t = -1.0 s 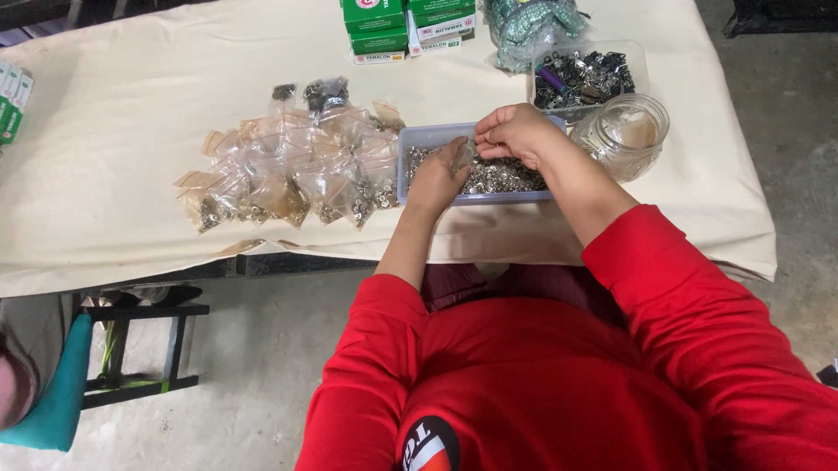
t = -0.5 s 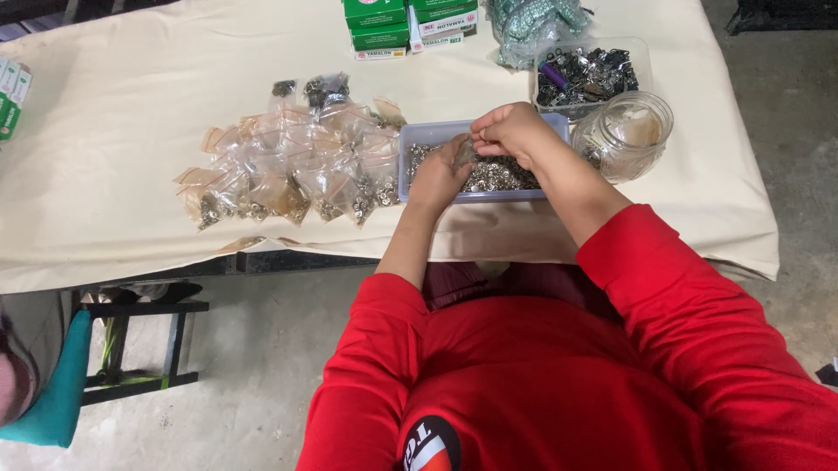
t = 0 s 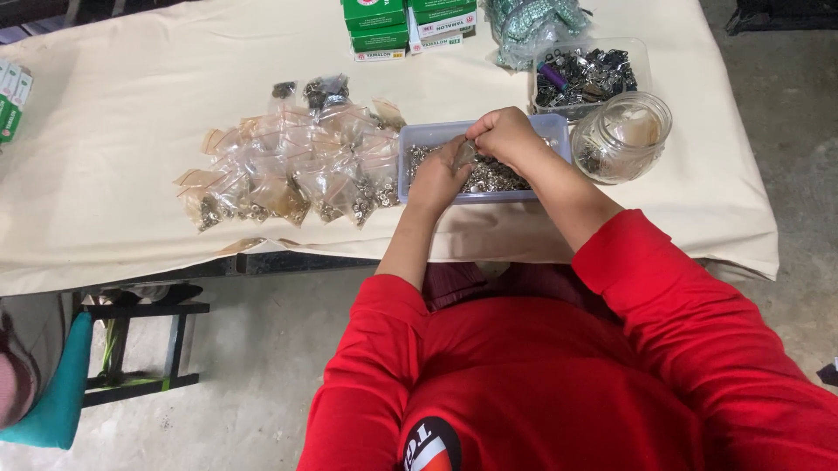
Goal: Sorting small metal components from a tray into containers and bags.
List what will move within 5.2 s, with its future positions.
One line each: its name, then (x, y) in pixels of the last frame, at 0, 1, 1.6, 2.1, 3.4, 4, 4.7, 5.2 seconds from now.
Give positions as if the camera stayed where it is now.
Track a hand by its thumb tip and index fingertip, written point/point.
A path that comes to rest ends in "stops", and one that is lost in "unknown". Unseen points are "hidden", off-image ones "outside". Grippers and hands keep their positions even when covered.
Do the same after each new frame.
handful of small silver metal components: hidden hidden (513, 161) (505, 149) (481, 142) (484, 142) (485, 138) (496, 136)
right hand: (478, 140)/(469, 134) (503, 185)/(500, 168) (505, 153)/(505, 144) (508, 150)/(498, 135) (483, 138)/(470, 130) (488, 137)/(474, 123) (491, 138)/(475, 123) (494, 131)/(484, 115)

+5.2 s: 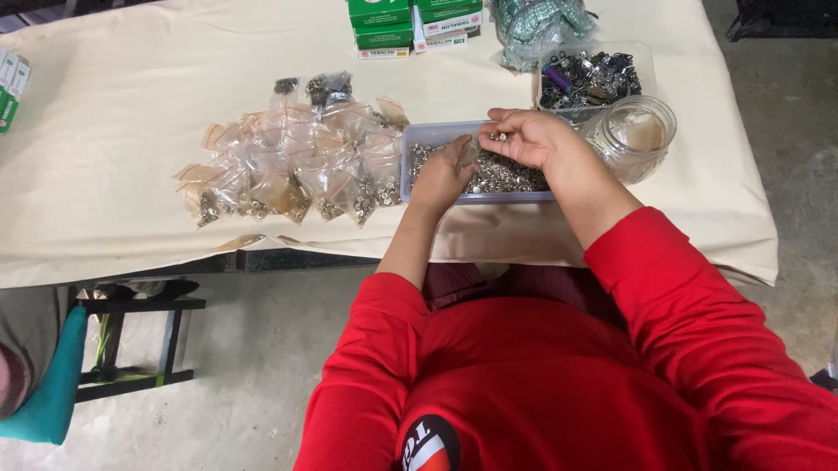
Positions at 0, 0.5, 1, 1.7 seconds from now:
handful of small silver metal components: (500, 136) (481, 142) (496, 138) (482, 141)
right hand: (499, 131)/(489, 114) (481, 140)/(473, 126) (491, 134)/(485, 121) (485, 131)/(477, 125)

